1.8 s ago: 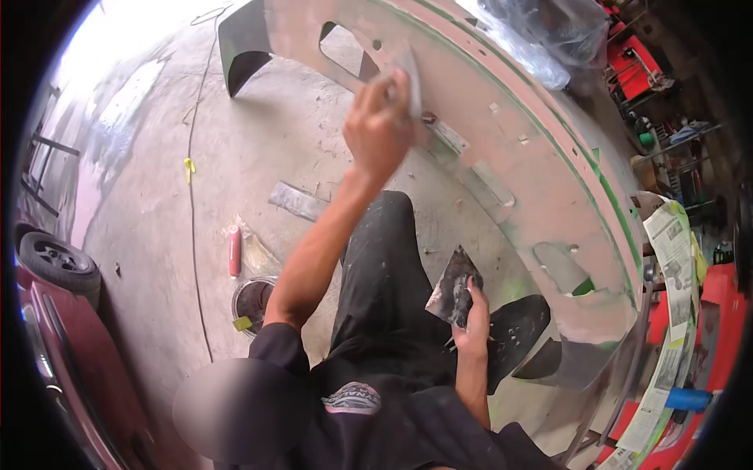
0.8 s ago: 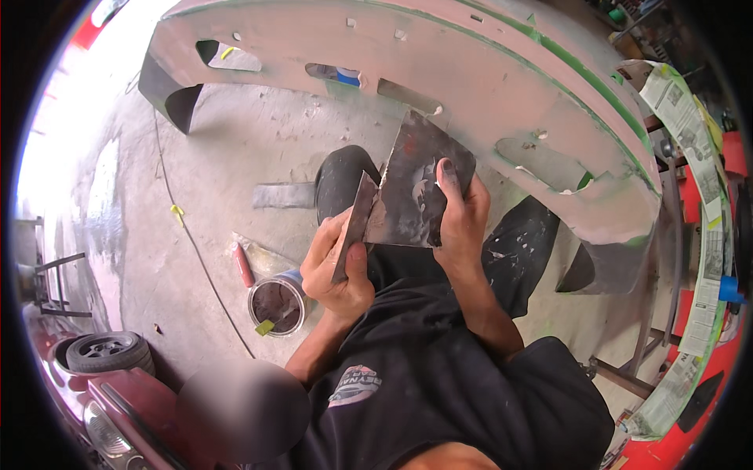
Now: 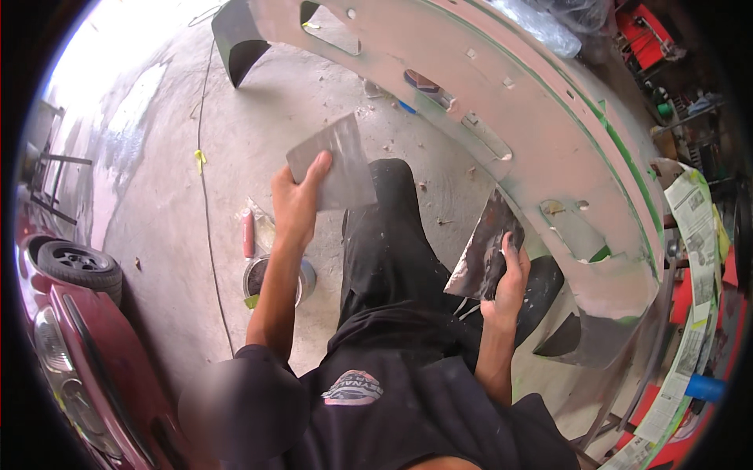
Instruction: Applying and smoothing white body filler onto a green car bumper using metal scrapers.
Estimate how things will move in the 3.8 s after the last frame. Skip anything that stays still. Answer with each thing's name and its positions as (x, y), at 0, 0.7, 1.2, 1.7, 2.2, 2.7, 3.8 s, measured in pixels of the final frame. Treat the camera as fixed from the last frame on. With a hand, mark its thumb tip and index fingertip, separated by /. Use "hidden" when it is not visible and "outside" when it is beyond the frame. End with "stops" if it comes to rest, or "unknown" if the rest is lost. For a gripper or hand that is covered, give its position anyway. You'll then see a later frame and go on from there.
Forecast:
smooth gray metal scraper: (335, 164) (307, 6) (330, 8) (364, 22) (394, 78) outside (396, 58)
dark filler-smeared metal scraper: (484, 250) (482, 263) (481, 266) (483, 267) (486, 267) (486, 270) (497, 274)
left hand: (323, 157)/(331, 162) (305, 10)/outside (331, 11)/outside (353, 44)/(362, 15) (368, 84)/(383, 57) outside (388, 72)/(402, 47)
right hand: (512, 236)/(500, 228) (508, 249)/(498, 243) (504, 253)/(494, 251) (508, 254)/(498, 251) (511, 255)/(503, 247) (510, 259)/(502, 254) (521, 265)/(510, 259)

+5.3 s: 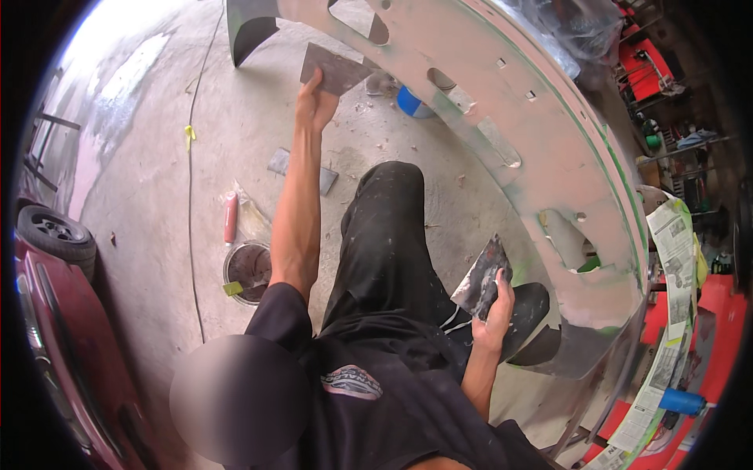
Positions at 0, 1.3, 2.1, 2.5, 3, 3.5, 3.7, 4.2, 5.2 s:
smooth gray metal scraper: (333, 69) (394, 88) (394, 160) (423, 260) (431, 300) (367, 220) (374, 219) (379, 237) (372, 220)
dark filler-smeared metal scraper: (482, 280) (483, 289) (474, 261) (483, 243) (486, 244) (427, 259) (416, 262) (425, 268) (458, 250)
left hand: (315, 71)/(322, 59) (384, 84)/(396, 66) (372, 153)/(381, 143) (413, 274)/(413, 249) (429, 303)/(432, 284) (370, 180)/(394, 201) (383, 182)/(414, 206) (405, 215)/(421, 226) (360, 222)/(357, 204)
right hand: (505, 270)/(497, 264) (508, 282)/(499, 273) (499, 254)/(490, 246) (511, 239)/(501, 231) (513, 233)/(500, 229) (454, 241)/(441, 245) (442, 246)/(428, 246) (448, 250)/(434, 247) (484, 240)/(473, 236)

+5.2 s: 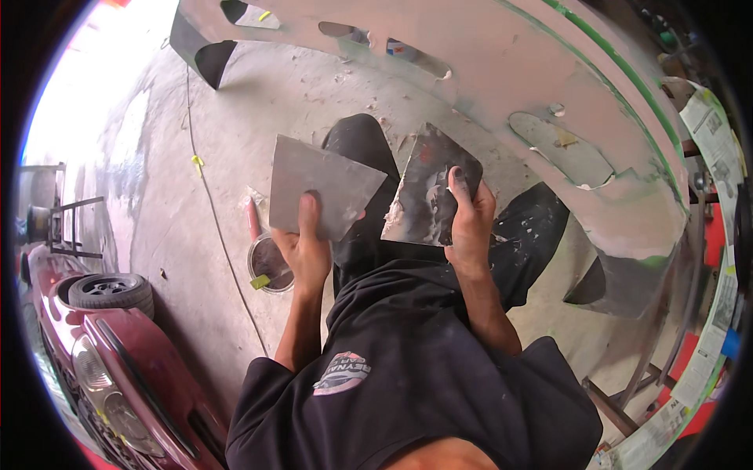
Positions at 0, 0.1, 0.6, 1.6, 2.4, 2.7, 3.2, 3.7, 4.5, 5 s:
smooth gray metal scraper: (320, 188) (328, 197) (347, 223) (353, 95) (327, 109) (327, 148) (380, 233) (395, 261) (343, 195) (388, 245)
dark filler-smeared metal scraper: (431, 190) (431, 187) (439, 187) (454, 212) (465, 212) (459, 189) (450, 174) (443, 177) (439, 190) (438, 187)
left hand: (304, 195)/(304, 178) (308, 213)/(307, 194) (341, 224)/(334, 208) (339, 78)/(340, 82) (309, 102)/(322, 96) (297, 147)/(306, 133) (376, 238)/(375, 221) (401, 257)/(411, 250) (323, 203)/(330, 191) (399, 261)/(405, 236)
right hand: (458, 171)/(446, 170) (458, 169)/(446, 168) (470, 165)/(454, 162) (471, 193)/(456, 188) (484, 197)/(471, 192) (484, 172)/(468, 167) (479, 155)/(462, 154) (468, 154)/(447, 153) (467, 168)/(448, 168) (466, 171)/(445, 165)

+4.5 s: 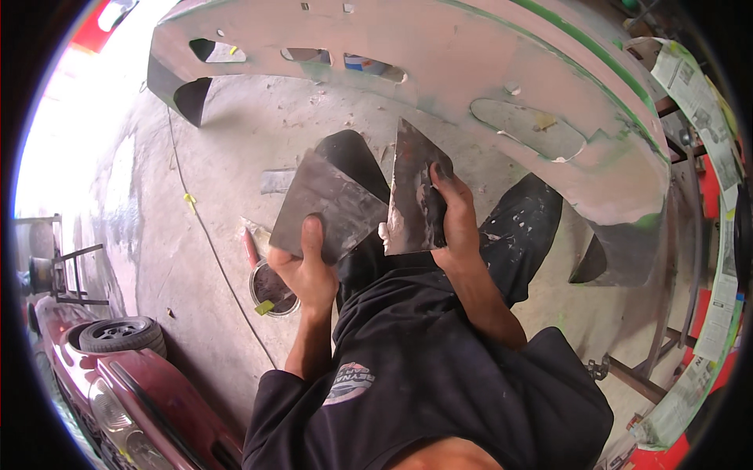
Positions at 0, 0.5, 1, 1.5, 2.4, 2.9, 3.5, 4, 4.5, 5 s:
smooth gray metal scraper: (325, 209) (371, 248) (392, 256) (343, 216) (366, 219) (342, 228) (351, 104) (355, 101) (349, 100) (308, 90)
dark filler-smeared metal scraper: (416, 190) (415, 188) (419, 199) (432, 194) (415, 198) (430, 191) (454, 205) stops
left hand: (307, 219)/(313, 207) (384, 263)/(386, 238) (388, 266)/(405, 256) (324, 212)/(334, 207) (359, 240)/(365, 209) (318, 221)/(332, 225) (330, 103)/(342, 92) (335, 99)/(342, 86) (326, 102)/(334, 90) (303, 98)/(304, 78)
right hand: (440, 164)/(422, 167) (438, 167)/(418, 165) (436, 176)/(418, 176) (445, 175)/(429, 174) (436, 176)/(427, 181) (449, 170)/(434, 167) (470, 187)/(458, 186) (471, 188)/(461, 187) (474, 188)/(462, 186) (470, 191)/(456, 187)

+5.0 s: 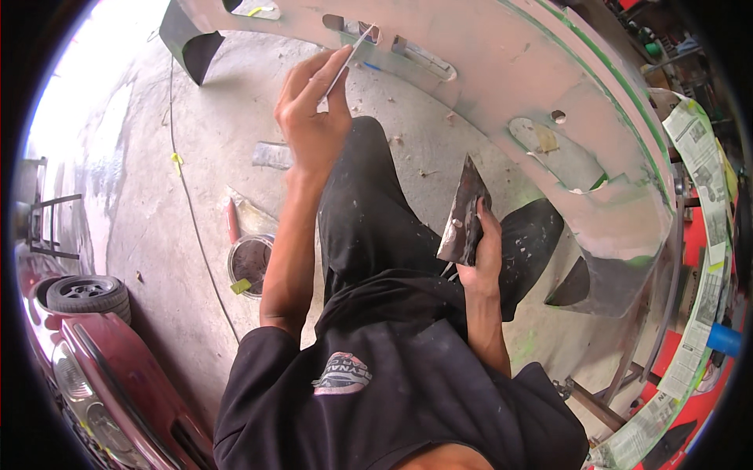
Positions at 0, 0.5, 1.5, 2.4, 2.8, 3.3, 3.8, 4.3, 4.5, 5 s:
smooth gray metal scraper: (348, 63) (362, 64) (391, 76) (354, 163) (336, 163) (390, 225) (359, 193) (351, 183) (395, 237) (356, 221)
dark filler-smeared metal scraper: (464, 216) (467, 217) (465, 215) (462, 192) (448, 183) (451, 178) (434, 195) (440, 193) (454, 185) (404, 225)
left hand: (339, 70)/(348, 49) (363, 72)/(365, 50) (384, 97)/(390, 62) (341, 161)/(348, 159) (297, 168)/(315, 165) (380, 229)/(383, 212) (340, 190)/(348, 184) (340, 197)/(350, 188) (394, 237)/(403, 221) (327, 168)/(353, 186)
right hand: (483, 202)/(468, 196) (487, 203)/(473, 199) (484, 201)/(470, 197) (486, 180)/(469, 171) (478, 164)/(466, 158) (478, 161)/(468, 153) (460, 172)/(443, 168) (466, 173)/(453, 170) (476, 167)/(463, 164) (422, 199)/(409, 200)

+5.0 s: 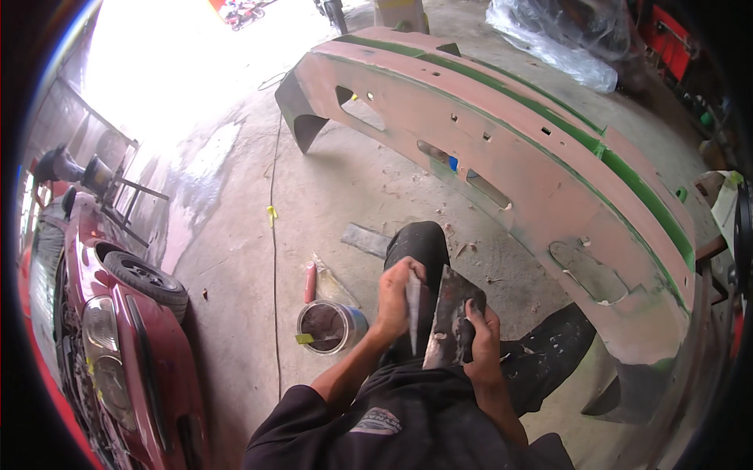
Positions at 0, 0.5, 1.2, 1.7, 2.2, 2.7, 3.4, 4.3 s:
smooth gray metal scraper: (415, 309) (392, 261) (399, 253) (428, 202) (438, 198) (425, 163) (428, 159) (436, 189)
dark filler-smeared metal scraper: (453, 320) (495, 308) (505, 315) (518, 320) (515, 321) (515, 324) stops
left hand: (402, 263)/(419, 281) (389, 258)/(379, 252) (398, 251)/(403, 250) (423, 198)/(423, 191) (433, 192)/(435, 188) (422, 162)/(418, 156) (423, 159)/(421, 148) (430, 186)/(432, 175)
right hand: (471, 301)/(461, 300) (517, 289)/(508, 283) (525, 301)/(514, 295) (537, 306)/(528, 302) (534, 306)/(525, 304) (534, 311)/(525, 307) (539, 318)/(531, 312) (539, 316)/(532, 312)

